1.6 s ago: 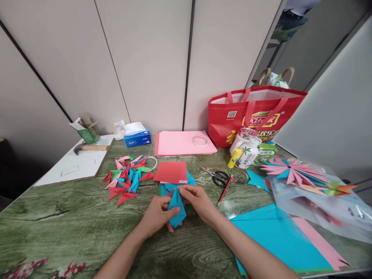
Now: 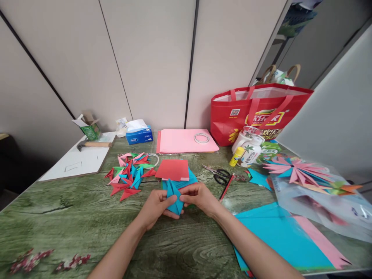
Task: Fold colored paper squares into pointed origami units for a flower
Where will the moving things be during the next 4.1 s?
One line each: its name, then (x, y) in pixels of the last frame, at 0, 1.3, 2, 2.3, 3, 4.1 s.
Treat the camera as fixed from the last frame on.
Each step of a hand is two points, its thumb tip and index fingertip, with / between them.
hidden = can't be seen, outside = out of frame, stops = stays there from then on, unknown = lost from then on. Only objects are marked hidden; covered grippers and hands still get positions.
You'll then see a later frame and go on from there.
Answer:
folded blue origami unit: (174, 199) (179, 206) (181, 206) (181, 207) (183, 209) (178, 203)
left hand: (179, 197)/(183, 202) (186, 208)/(183, 216) (187, 206)/(187, 213) (187, 206)/(185, 214) (189, 209)/(187, 219) (184, 199)/(183, 208)
right hand: (180, 199)/(176, 196) (180, 193)/(178, 195) (180, 191)/(180, 193) (180, 191)/(179, 196) (181, 188)/(181, 195) (180, 191)/(182, 199)

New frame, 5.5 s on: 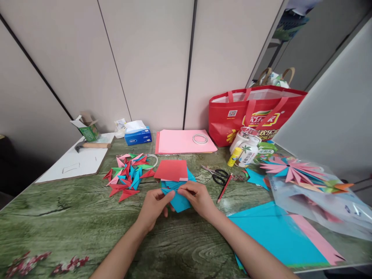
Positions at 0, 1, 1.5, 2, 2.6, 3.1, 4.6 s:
folded blue origami unit: (179, 201) (175, 197) (174, 196) (175, 195) (175, 198) (175, 197) (174, 194)
left hand: (177, 194)/(178, 201) (172, 193)/(169, 188) (172, 192)/(170, 188) (173, 193)/(173, 191) (173, 194)/(174, 193) (172, 194)/(172, 192) (172, 195)/(174, 196)
right hand: (179, 191)/(178, 195) (180, 192)/(178, 181) (178, 194)/(178, 193) (179, 193)/(177, 191) (177, 194)/(175, 192) (178, 193)/(175, 190) (177, 194)/(180, 192)

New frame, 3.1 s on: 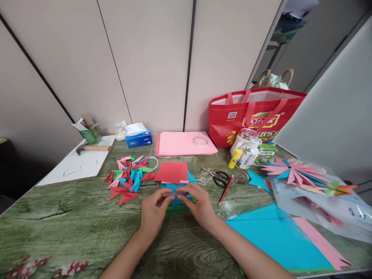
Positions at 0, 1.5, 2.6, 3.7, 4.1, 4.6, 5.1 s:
folded blue origami unit: (176, 200) (175, 197) (174, 187) (171, 192) (171, 197) (173, 201) (172, 196)
right hand: (179, 196)/(176, 193) (178, 197)/(181, 195) (177, 198)/(180, 195) (178, 196)/(179, 193) (179, 198)/(182, 199) (179, 195)/(179, 204) (176, 196)/(180, 203)

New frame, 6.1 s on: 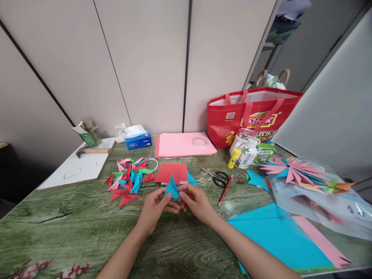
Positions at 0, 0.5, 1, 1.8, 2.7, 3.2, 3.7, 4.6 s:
folded blue origami unit: (172, 189) (177, 194) (179, 193) (177, 195) (179, 198) (180, 194) (178, 192) (173, 194)
left hand: (175, 194)/(177, 193) (180, 201)/(179, 189) (173, 190)/(180, 198) (176, 195)/(174, 208) (180, 201)/(175, 209) (180, 200)/(177, 207) (176, 196)/(174, 203) (168, 199)/(171, 198)
right hand: (179, 193)/(178, 193) (178, 196)/(179, 198) (180, 193)/(182, 197) (179, 197)/(182, 197) (178, 196)/(179, 199) (178, 195)/(177, 192) (176, 197)/(175, 187) (173, 203)/(177, 192)

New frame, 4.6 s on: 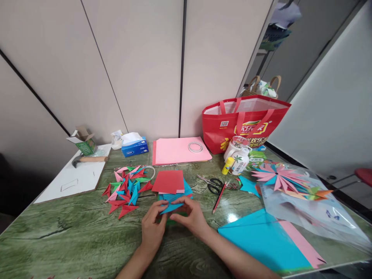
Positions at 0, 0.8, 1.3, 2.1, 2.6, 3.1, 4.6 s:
left hand: (167, 212)/(169, 211) (175, 215)/(176, 209) (171, 207)/(169, 206) (172, 210)/(172, 209) stops
right hand: (171, 217)/(174, 205) (176, 208)/(175, 203) (176, 209)/(176, 200) (175, 210)/(176, 208) (172, 215)/(177, 208) (171, 217)/(176, 203) (174, 210)/(174, 213)

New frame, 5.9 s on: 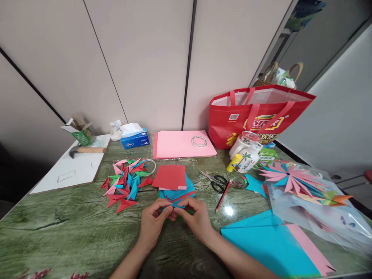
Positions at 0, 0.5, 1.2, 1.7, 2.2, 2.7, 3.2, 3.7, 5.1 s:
folded blue origami unit: (176, 206) (173, 205) (174, 205) (173, 203) (139, 187) (137, 181) stops
left hand: (172, 208)/(173, 207) (168, 205)/(169, 206) (172, 210)/(172, 214) (171, 205)/(173, 202) (145, 189)/(139, 187) (165, 200)/(171, 199) (165, 194)/(168, 189) (163, 199)/(173, 192) (178, 210)/(172, 191)
right hand: (175, 209)/(177, 211) (176, 209)/(177, 207) (175, 210)/(180, 217) (180, 204)/(183, 212) (176, 204)/(173, 200) (183, 200)/(179, 194) (183, 200)/(180, 192) (184, 200)/(181, 192) (183, 209)/(177, 208)

